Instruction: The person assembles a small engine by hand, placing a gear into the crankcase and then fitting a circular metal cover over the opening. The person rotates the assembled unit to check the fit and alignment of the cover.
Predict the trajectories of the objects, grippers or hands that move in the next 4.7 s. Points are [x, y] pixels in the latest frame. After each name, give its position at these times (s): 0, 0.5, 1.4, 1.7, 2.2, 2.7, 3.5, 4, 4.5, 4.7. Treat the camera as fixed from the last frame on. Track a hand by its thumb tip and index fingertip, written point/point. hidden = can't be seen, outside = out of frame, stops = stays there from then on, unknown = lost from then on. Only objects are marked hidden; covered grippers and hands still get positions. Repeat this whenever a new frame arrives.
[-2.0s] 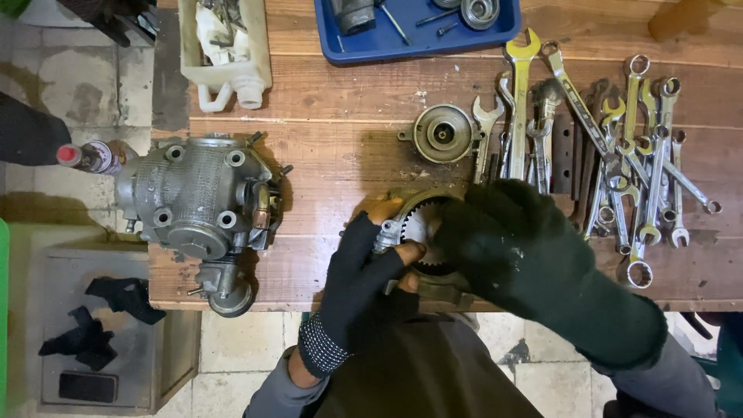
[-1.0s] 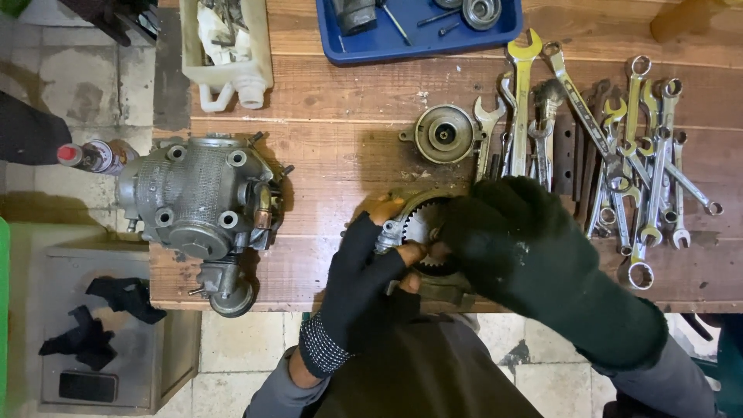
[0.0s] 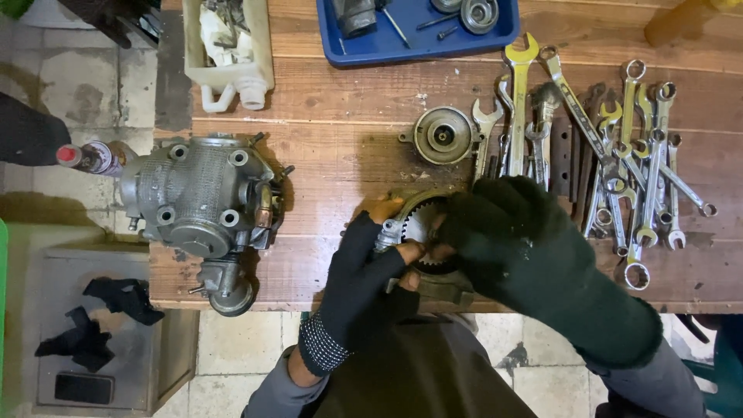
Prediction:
right hand: [445, 234]/[447, 226] [441, 244]/[436, 225] [448, 250]/[437, 224] [437, 242]/[433, 231] [453, 241]/[439, 236] [457, 228]/[447, 234] [450, 242]/[440, 235] [449, 243]/[431, 233] [457, 226]/[443, 225] [455, 233]/[438, 230]

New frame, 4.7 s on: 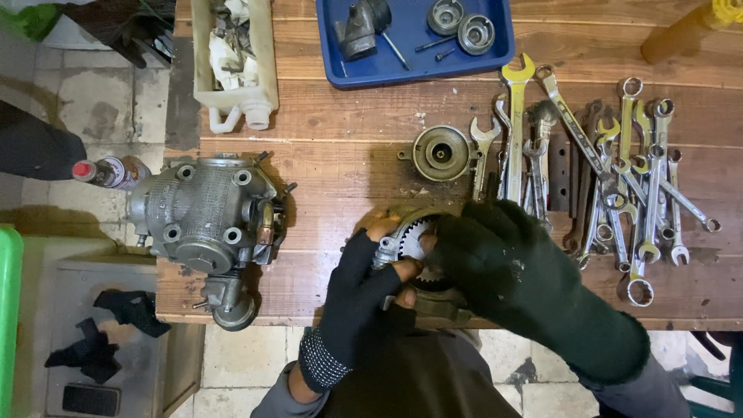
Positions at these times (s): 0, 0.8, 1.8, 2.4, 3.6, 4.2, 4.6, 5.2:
round domed metal cover: [441, 153] [441, 153] [434, 156] [501, 135] [447, 245] [437, 276] [443, 276] [437, 236]
finned engine housing with gear: [419, 264] [417, 264] [422, 267] [428, 273] [431, 332] stops
left hand: [411, 274]/[405, 229] [413, 273]/[415, 256] [422, 271]/[407, 228] [378, 278]/[382, 221] [422, 261]/[417, 207] [400, 251]/[416, 234] [407, 253]/[425, 225] [389, 273]/[400, 215]
right hand: [449, 250]/[432, 247] [444, 253]/[433, 251] [437, 191]/[427, 133] [483, 170]/[489, 122] [518, 270]/[465, 207] [465, 332]/[435, 241] [458, 342]/[465, 229] [432, 292]/[491, 198]

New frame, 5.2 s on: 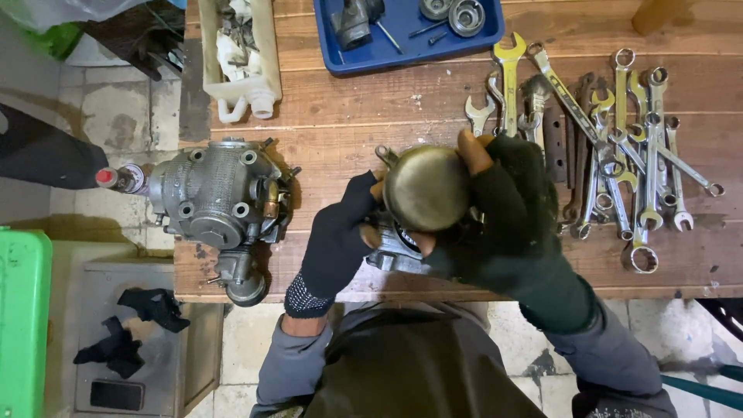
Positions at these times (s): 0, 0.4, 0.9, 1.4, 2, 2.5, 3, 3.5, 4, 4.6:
round domed metal cover: [426, 188] [420, 184] [531, 135] [435, 218] [431, 224] [443, 207] [437, 216] stops
finned engine housing with gear: [409, 247] [409, 247] [409, 247] [409, 247] [409, 247] [419, 225] [399, 232] [408, 234] [415, 235] [418, 234]
left hand: [383, 226]/[395, 179] [395, 208]/[400, 174] [360, 194]/[371, 144] [407, 235]/[400, 184] [400, 249]/[391, 210] [375, 206]/[383, 162] [372, 211]/[392, 193] [380, 217]/[393, 199] stops
right hand: [422, 236]/[470, 139] [399, 233]/[459, 136] [538, 173]/[555, 100] [442, 245]/[511, 153] [447, 262]/[521, 188] [445, 248]/[475, 160] [440, 253]/[452, 176] [439, 259]/[448, 179] [438, 253]/[445, 176] [453, 251]/[450, 176]

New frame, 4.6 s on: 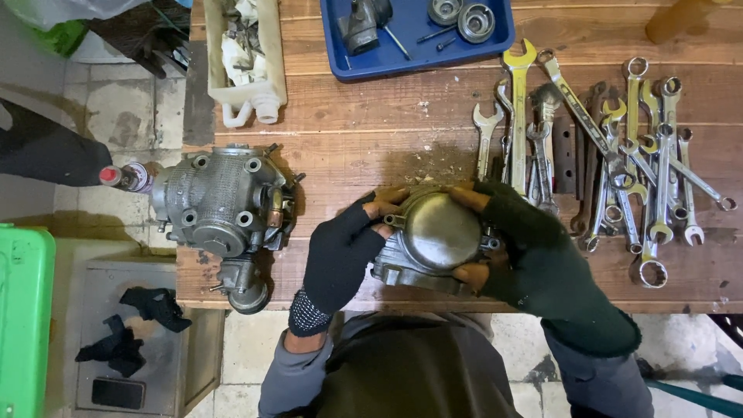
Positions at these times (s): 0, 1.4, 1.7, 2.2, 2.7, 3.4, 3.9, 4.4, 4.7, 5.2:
round domed metal cover: [441, 231] [434, 211] [436, 217] [439, 232] [440, 231] [439, 231] [440, 231] [440, 229] [440, 230] [431, 244]
finned engine housing with gear: [425, 255] [426, 233] [425, 234] [440, 243] [463, 242] [468, 245] [468, 247] [461, 245] [451, 249] [422, 265]
left hand: [389, 228]/[403, 210] [370, 214]/[372, 192] [375, 219]/[382, 195] [380, 229]/[386, 217] [382, 226]/[390, 217] [383, 226]/[393, 217] [388, 223]/[396, 213] [380, 224]/[388, 215] [375, 227]/[384, 221] [370, 226]/[382, 214]
right hand: [460, 270]/[457, 192] [495, 246]/[499, 197] [490, 234]/[491, 198] [490, 245]/[497, 213] [489, 256]/[499, 233] [497, 244]/[497, 237] [488, 241]/[493, 232] [488, 244]/[491, 232] [497, 241]/[496, 234] [384, 185]/[412, 196]

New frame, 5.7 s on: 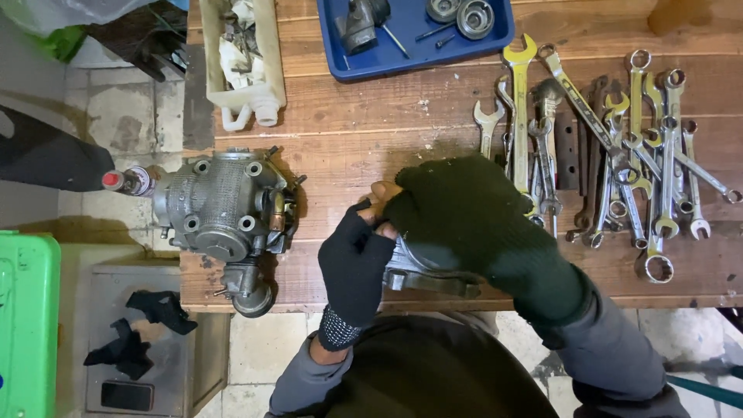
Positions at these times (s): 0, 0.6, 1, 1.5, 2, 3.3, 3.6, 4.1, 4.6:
round domed metal cover: [427, 246] [432, 237] [435, 231] hidden hidden [446, 235] stops
finned engine housing with gear: [423, 267] [429, 268] [435, 265] [448, 282] [441, 288] [452, 262] [452, 262] [439, 251] [433, 252]
left hand: [389, 228]/[387, 234] [397, 214]/[395, 213] [390, 220]/[392, 217] [445, 260]/[410, 200] [430, 245]/[401, 202] [442, 250]/[414, 200] [443, 261]/[398, 193] [374, 232]/[391, 209] [389, 234]/[393, 219]
right hand: [387, 202]/[403, 211] [394, 198]/[417, 201] [417, 154]/[392, 188] [385, 193]/[411, 218] [399, 208]/[437, 229] [425, 193]/[375, 175] [404, 149]/[391, 164] [585, 182]/[498, 170] [492, 246]/[484, 208]

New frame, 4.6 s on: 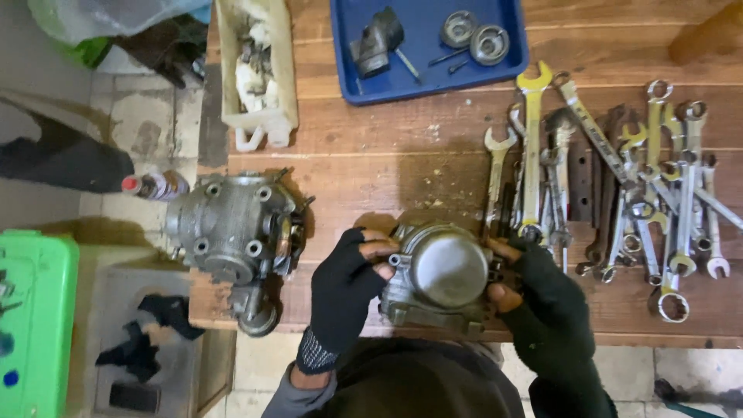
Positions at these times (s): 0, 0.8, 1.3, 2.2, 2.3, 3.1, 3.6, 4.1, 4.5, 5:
finned engine housing with gear: [434, 286] [435, 273] [435, 266] [430, 253] [432, 258] [441, 276] [449, 273] stops
short dark bolt: [459, 66] [459, 66] [459, 66] hidden hidden [531, 274] [512, 273] stops
right hand: [495, 283]/[488, 244] [526, 248]/[509, 216] [532, 171]/[529, 174] [428, 68]/[452, 63] [424, 72]/[448, 69] [550, 273]/[550, 270] [535, 281]/[531, 274] [523, 286]/[525, 272] [516, 281]/[522, 262] [515, 282]/[525, 266]

